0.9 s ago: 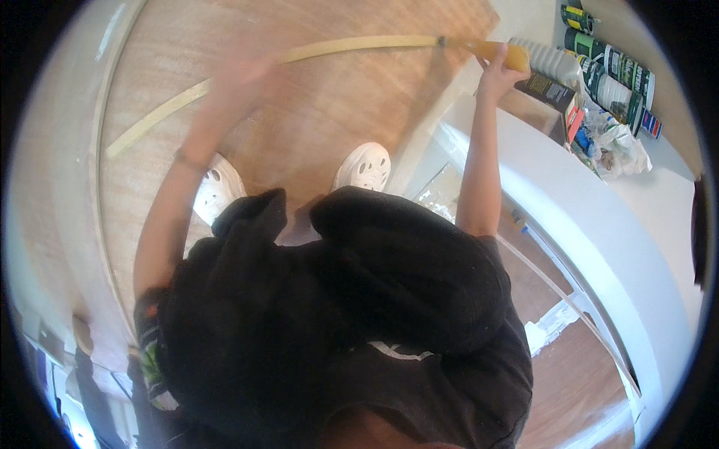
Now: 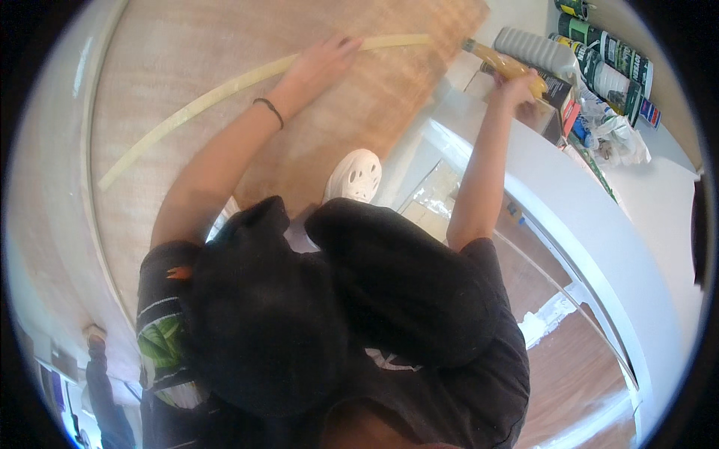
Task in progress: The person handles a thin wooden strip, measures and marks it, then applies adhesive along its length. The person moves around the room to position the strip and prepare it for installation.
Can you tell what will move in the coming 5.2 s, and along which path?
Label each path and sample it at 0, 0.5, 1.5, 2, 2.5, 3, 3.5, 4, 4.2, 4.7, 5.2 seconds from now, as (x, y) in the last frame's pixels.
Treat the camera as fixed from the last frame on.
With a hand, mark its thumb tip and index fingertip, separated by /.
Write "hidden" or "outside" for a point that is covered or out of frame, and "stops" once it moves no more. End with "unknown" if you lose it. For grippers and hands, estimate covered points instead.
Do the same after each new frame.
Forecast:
thin wooden strip: (256, 74) (260, 72) (259, 73) (256, 74) (251, 75) (245, 84) (321, 63) (314, 65) (311, 66) stops
plastic bottle of amber glue: (506, 66) (488, 55) (484, 57) (444, 53) (459, 49) (450, 57) (436, 60) (394, 55) (392, 56) (399, 56) (365, 63)
left hand: (337, 65)/(356, 43) (336, 64)/(350, 46) (338, 69)/(346, 49) (321, 70)/(332, 53) (151, 157)/(141, 134) (169, 134)/(164, 119) (266, 94)/(264, 82) (238, 104)/(222, 91) (240, 105)/(223, 90) (241, 104)/(224, 89) (241, 104)/(233, 89)
right hand: (531, 67)/(529, 76) (500, 47)/(524, 63) (504, 54)/(511, 66) (469, 44)/(483, 54) (482, 42)/(493, 52) (482, 58)/(475, 54) (473, 60)/(466, 53) (420, 45)/(425, 39) (421, 45)/(424, 43) (425, 47)/(440, 51) (341, 65)/(405, 48)

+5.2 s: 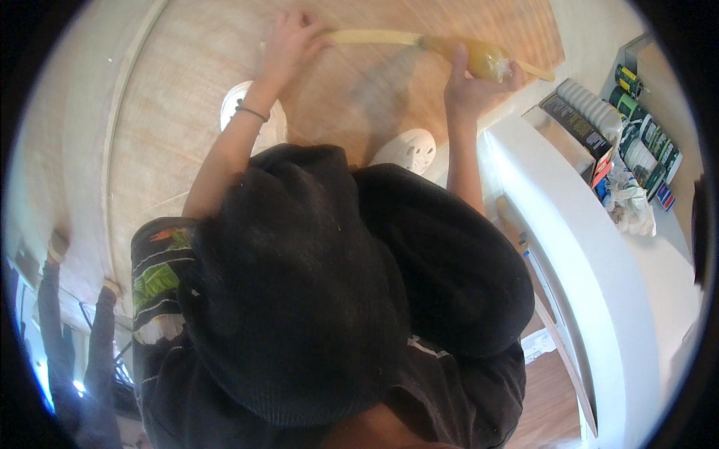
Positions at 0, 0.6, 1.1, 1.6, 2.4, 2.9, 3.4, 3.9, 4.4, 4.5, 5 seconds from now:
plastic bottle of amber glue: (472, 55) (487, 57) (469, 49) (459, 53) (498, 61) (492, 57) (516, 72) (513, 70) stops
right hand: (449, 47)/(510, 59) (462, 45)/(518, 57) (442, 40)/(502, 47) (431, 45)/(493, 53) (479, 48)/(529, 64) (469, 46)/(524, 64) (502, 59)/(544, 81) (495, 53)/(541, 78) (500, 54)/(539, 77) (504, 54)/(542, 76) (498, 52)/(541, 73)

